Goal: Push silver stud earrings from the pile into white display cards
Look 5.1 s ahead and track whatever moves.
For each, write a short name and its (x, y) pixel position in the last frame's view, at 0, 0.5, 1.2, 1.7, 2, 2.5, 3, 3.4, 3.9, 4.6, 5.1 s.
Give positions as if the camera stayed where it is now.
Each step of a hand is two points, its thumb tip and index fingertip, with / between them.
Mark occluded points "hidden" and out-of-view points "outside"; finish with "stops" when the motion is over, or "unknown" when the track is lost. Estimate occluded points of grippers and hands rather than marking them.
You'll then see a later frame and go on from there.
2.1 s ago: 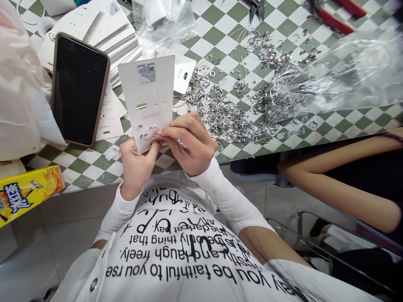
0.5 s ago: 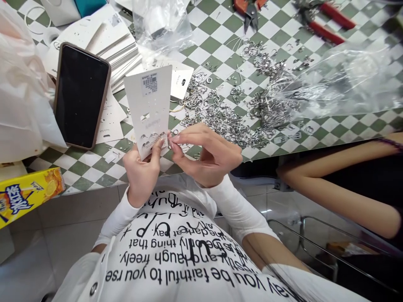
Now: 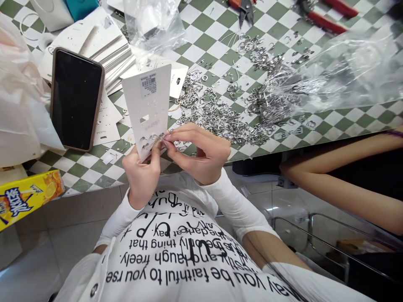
white earring display card: (147, 109) (149, 111) (42, 170) (26, 182) (25, 184) (23, 185) (35, 173) (95, 133) (141, 97) (145, 106) (148, 106)
tiny earring back: hidden hidden hidden hidden hidden hidden (141, 142) (144, 136) (166, 111) (158, 116) (158, 117)
left hand: (159, 142)/(159, 141) (159, 142)/(156, 142) (110, 168)/(105, 167) (94, 177)/(84, 173) (91, 176)/(89, 174) (88, 176)/(86, 175) (97, 170)/(97, 169) (128, 156)/(125, 151) (151, 128)/(148, 116) (151, 128)/(150, 116) (152, 129)/(152, 119)
right hand: (169, 142)/(165, 143) (168, 142)/(164, 141) (156, 140)/(152, 136) (122, 148)/(120, 148) (130, 143)/(129, 145) (145, 142)/(142, 144) (145, 141)/(144, 142) (151, 138)/(148, 140) (170, 114)/(187, 111) (166, 120)/(188, 135) (166, 118)/(190, 135)

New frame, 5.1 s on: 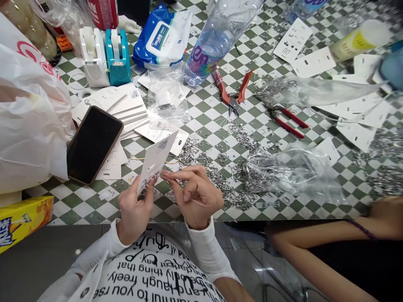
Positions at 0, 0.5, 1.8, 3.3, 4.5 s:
white earring display card: (155, 161) (156, 161) (161, 168) (148, 161) (165, 189)
tiny earring back: (161, 174) (161, 174) (160, 174) (154, 179) (185, 229)
left hand: (154, 180)/(156, 174) (153, 180)/(156, 172) (149, 183)/(159, 170) (158, 181)/(158, 180) (173, 220)/(173, 215)
right hand: (168, 176)/(185, 199) (168, 177)/(185, 200) (169, 177)/(184, 200) (160, 177)/(156, 176) (185, 224)/(193, 241)

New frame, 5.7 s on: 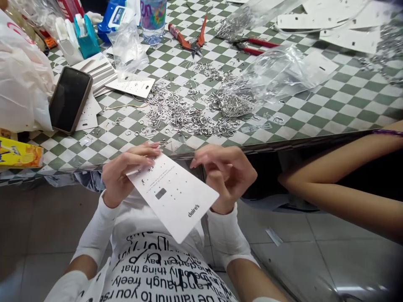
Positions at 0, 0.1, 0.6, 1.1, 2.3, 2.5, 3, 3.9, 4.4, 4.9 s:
white earring display card: (173, 193) (172, 196) (159, 172) (156, 156) (140, 151) (147, 149) (152, 149) (141, 145) (141, 152) (138, 158)
small silver stud earring: hidden hidden hidden hidden (190, 116) (195, 110) (187, 118) (191, 122) (185, 131) hidden
left hand: (151, 171)/(155, 161) (152, 172)/(155, 165) (147, 154)/(145, 149) (158, 164)/(137, 147) (139, 149)/(126, 142) (146, 150)/(132, 140) (153, 150)/(138, 138) (142, 145)/(127, 135) (143, 153)/(125, 141) (140, 158)/(123, 146)
right hand: (207, 164)/(199, 169) (199, 165)/(196, 176) (176, 174)/(180, 187) (171, 166)/(168, 177) (190, 115)/(189, 118) (197, 110)/(197, 108) (197, 114)/(199, 112) (194, 124)/(192, 121) (188, 130)/(184, 130) (185, 136)/(182, 134)

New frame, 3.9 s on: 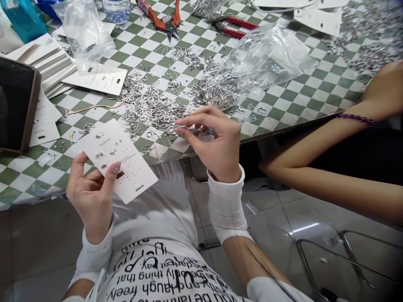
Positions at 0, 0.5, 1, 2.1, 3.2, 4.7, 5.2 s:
white earring display card: (118, 160) (119, 171) (116, 180) (115, 181) (97, 133) hidden (97, 134)
small silver stud earring: (174, 126) (168, 135) hidden hidden hidden hidden hidden
left hand: (119, 162)/(99, 151) (121, 174)/(97, 160) (118, 182)/(94, 168) (117, 184)/(94, 169) (99, 132)/(77, 124) unknown
right hand: (178, 127)/(176, 124) (171, 134)/(168, 135) (169, 141)/(166, 140) (171, 120)/(173, 105) (175, 121)/(167, 108) (155, 108)/(151, 90) (156, 108)/(154, 99)

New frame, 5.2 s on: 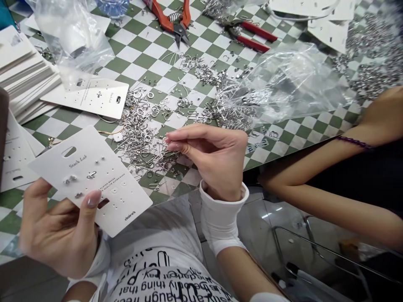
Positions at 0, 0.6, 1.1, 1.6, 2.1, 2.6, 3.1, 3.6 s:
white earring display card: (94, 180) (94, 179) (110, 177) (141, 193) (148, 197) (150, 200) (132, 204) outside
small silver stud earring: (166, 140) (167, 138) (137, 176) (139, 209) (144, 208) (145, 206) (128, 205) hidden
left hand: (101, 181)/(74, 173) (102, 183)/(90, 195) (115, 186)/(106, 195) (136, 208)/(123, 184) (144, 214)/(134, 187) (150, 209)/(132, 182) (125, 214)/(104, 201) outside
right hand: (169, 142)/(171, 139) (173, 140)/(171, 134) (150, 176)/(139, 178) (146, 198)/(139, 209) (152, 201)/(146, 210) (149, 204)/(145, 192) (163, 204)/(172, 187) (153, 184)/(149, 180)

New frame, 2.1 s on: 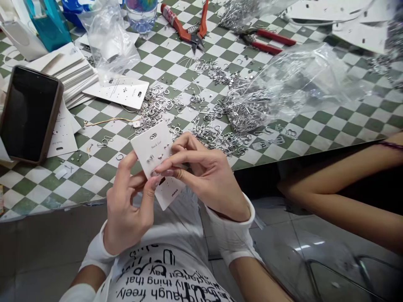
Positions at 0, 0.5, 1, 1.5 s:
white earring display card: (159, 164) (161, 166) (145, 169) (52, 231)
small silver stud earring: (155, 171) (156, 169) (142, 169) hidden
left hand: (155, 180)/(148, 156) (160, 176)/(147, 151) (139, 177)/(124, 163) (48, 239)/(44, 206)
right hand: (162, 170)/(157, 169) (159, 170)/(158, 157) (171, 166)/(179, 138) (164, 155)/(161, 145)

